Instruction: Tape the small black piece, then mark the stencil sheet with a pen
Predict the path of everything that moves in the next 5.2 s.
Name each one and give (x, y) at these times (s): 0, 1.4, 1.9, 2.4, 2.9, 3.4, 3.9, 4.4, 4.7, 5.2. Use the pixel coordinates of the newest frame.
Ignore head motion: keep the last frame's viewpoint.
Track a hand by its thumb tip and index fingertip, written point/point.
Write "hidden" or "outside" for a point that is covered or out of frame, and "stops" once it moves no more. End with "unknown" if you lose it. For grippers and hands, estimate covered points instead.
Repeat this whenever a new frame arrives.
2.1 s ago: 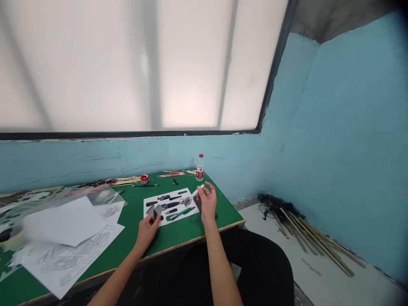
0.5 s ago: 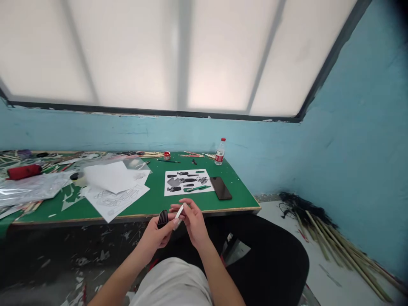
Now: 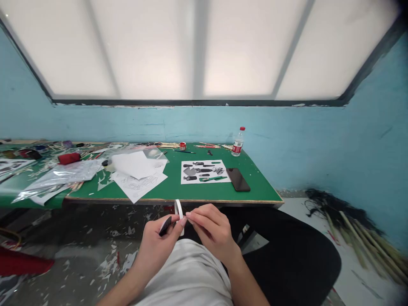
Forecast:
white tape roll: (179, 213) (169, 218) (169, 216) (180, 221) (182, 231) (179, 231) (181, 230) (182, 233) (177, 228) (169, 217)
black striped paper piece: (165, 226) (171, 239) (168, 239) (166, 234) (168, 228) (170, 227) (170, 229) (171, 225) (162, 218) (154, 217)
left hand: (184, 220)/(184, 229) (181, 234)/(187, 222) (179, 233)/(183, 226) (188, 230)/(183, 240) (185, 228)/(174, 234) (184, 225)/(175, 234) (181, 226)/(173, 239) (177, 224)/(175, 238) (174, 214)/(173, 228) (169, 208)/(174, 210)
right hand: (193, 220)/(186, 216) (189, 225)/(180, 223) (187, 225)/(182, 224) (188, 220)/(184, 224) (184, 223)/(181, 229) (186, 227)/(178, 231) (186, 226)/(181, 230) (186, 222)/(183, 226) (184, 228)/(179, 231) (182, 224)/(179, 221)

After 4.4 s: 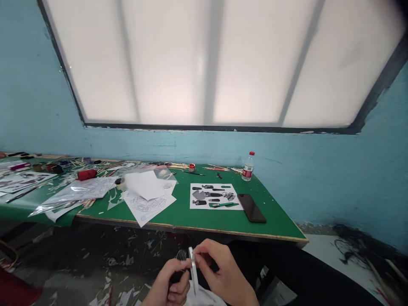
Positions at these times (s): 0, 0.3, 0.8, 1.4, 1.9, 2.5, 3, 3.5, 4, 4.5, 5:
white tape roll: (193, 269) (188, 262) (180, 247) (183, 252) (175, 235) (175, 242) (172, 245) (170, 243) (171, 238) (174, 233) (174, 231)
black striped paper piece: (181, 258) (172, 248) (164, 246) (169, 246) (171, 253) (174, 253) (172, 253) (167, 250) (170, 250) (171, 248) (172, 242)
left hand: (188, 257)/(183, 275) (185, 244)/(183, 262) (180, 237)/(184, 239) (185, 240)/(186, 247) (187, 244)/(187, 240) (187, 244)/(190, 245) (183, 246)/(179, 255) (179, 245)/(177, 252) (180, 240)/(178, 249) (180, 240)/(178, 244) (179, 233)/(177, 236)
right hand: (198, 255)/(194, 260) (196, 264)/(190, 267) (194, 258)/(190, 254) (189, 247)/(191, 237) (190, 248)/(188, 240) (187, 243)/(187, 245) (179, 244)/(182, 248) (177, 246)/(179, 249) (178, 240)/(181, 243) (182, 243)/(179, 244) (178, 243)/(180, 243)

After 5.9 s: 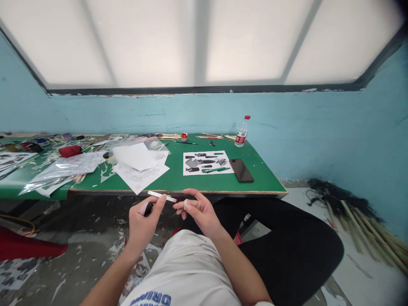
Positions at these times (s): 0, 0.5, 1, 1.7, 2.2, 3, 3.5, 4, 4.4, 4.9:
white tape roll: (162, 196) (172, 171) (180, 176) stops
black striped paper piece: (148, 209) (162, 200) (174, 192) (174, 197) (177, 210) (173, 221) (173, 225) (172, 226) (163, 228) (173, 224)
short white tape strip: (186, 204) (193, 193) (194, 198) (186, 197) (195, 210) (189, 213) (190, 220) (190, 220) (188, 203) (183, 206)
left hand: (164, 197)/(163, 208) (178, 170)/(175, 168) (177, 182)/(187, 188) (184, 198)/(183, 205) (193, 213)/(187, 221) (189, 218)/(183, 231) (189, 225)/(181, 238) (188, 224)/(184, 235) (174, 217)/(177, 212) (178, 216)/(181, 208)
right hand: (186, 204)/(182, 193) (190, 195)/(190, 189) (193, 195)/(193, 198) (186, 193)/(184, 195) (197, 205)/(190, 211) (193, 213)/(192, 220) (194, 215)/(192, 221) (193, 215)/(194, 221) (194, 204)/(192, 208) (187, 208)/(184, 210)

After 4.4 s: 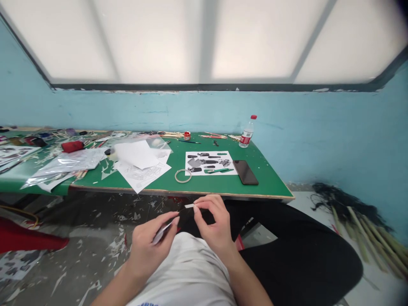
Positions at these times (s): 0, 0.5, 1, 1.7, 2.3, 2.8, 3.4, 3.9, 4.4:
black striped paper piece: (163, 231) (173, 227) (176, 226) (174, 227) (177, 228) (174, 227) (176, 229) (170, 227) (174, 227)
short white tape strip: (189, 206) (185, 209) (184, 210) (184, 213) stops
right hand: (196, 208)/(194, 212) (189, 211)/(186, 213) (189, 213)/(184, 214) (189, 215)/(184, 217) (189, 214)/(183, 217) (189, 214)/(183, 218) (189, 215)/(186, 218) (189, 215)/(186, 219) (188, 219)/(184, 222)

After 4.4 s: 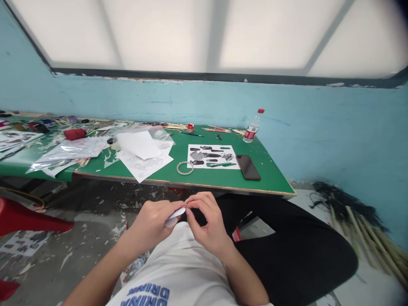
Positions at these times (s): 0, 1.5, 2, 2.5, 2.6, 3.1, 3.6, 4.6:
black striped paper piece: (175, 217) (186, 228) (187, 230) (185, 229) (187, 230) (188, 230) (189, 230) (184, 222)
left hand: (177, 211)/(186, 206) (188, 221)/(194, 207) (188, 223)/(196, 207) (188, 219)/(195, 205) (189, 221)/(196, 205) (189, 220)/(195, 205) (189, 217)/(194, 204) (182, 215)/(192, 203)
right hand: (190, 210)/(186, 212) (195, 216)/(196, 208) (197, 212)/(196, 209) (197, 211)/(195, 212) (197, 211)/(195, 212) (197, 210)/(196, 213) (197, 209)/(195, 212) (198, 207)/(193, 208)

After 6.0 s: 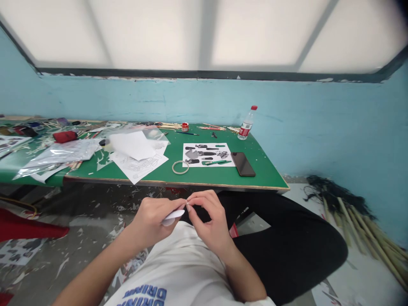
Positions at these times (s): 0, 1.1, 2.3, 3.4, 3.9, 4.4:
black striped paper piece: (173, 217) (178, 218) (171, 216) (185, 194) (178, 199) (178, 199)
short white tape strip: (187, 202) (187, 197) (189, 195) (180, 197) (176, 196) (176, 197)
left hand: (179, 208)/(187, 203) (183, 208)/(190, 201) (183, 205)/(187, 193) (178, 203)/(186, 190) (175, 191)/(186, 192) (173, 191)/(186, 191)
right hand: (191, 205)/(187, 207) (193, 203)/(189, 204) (194, 198)/(191, 202) (186, 198)/(181, 199) (182, 203)/(176, 201) (181, 205)/(174, 202)

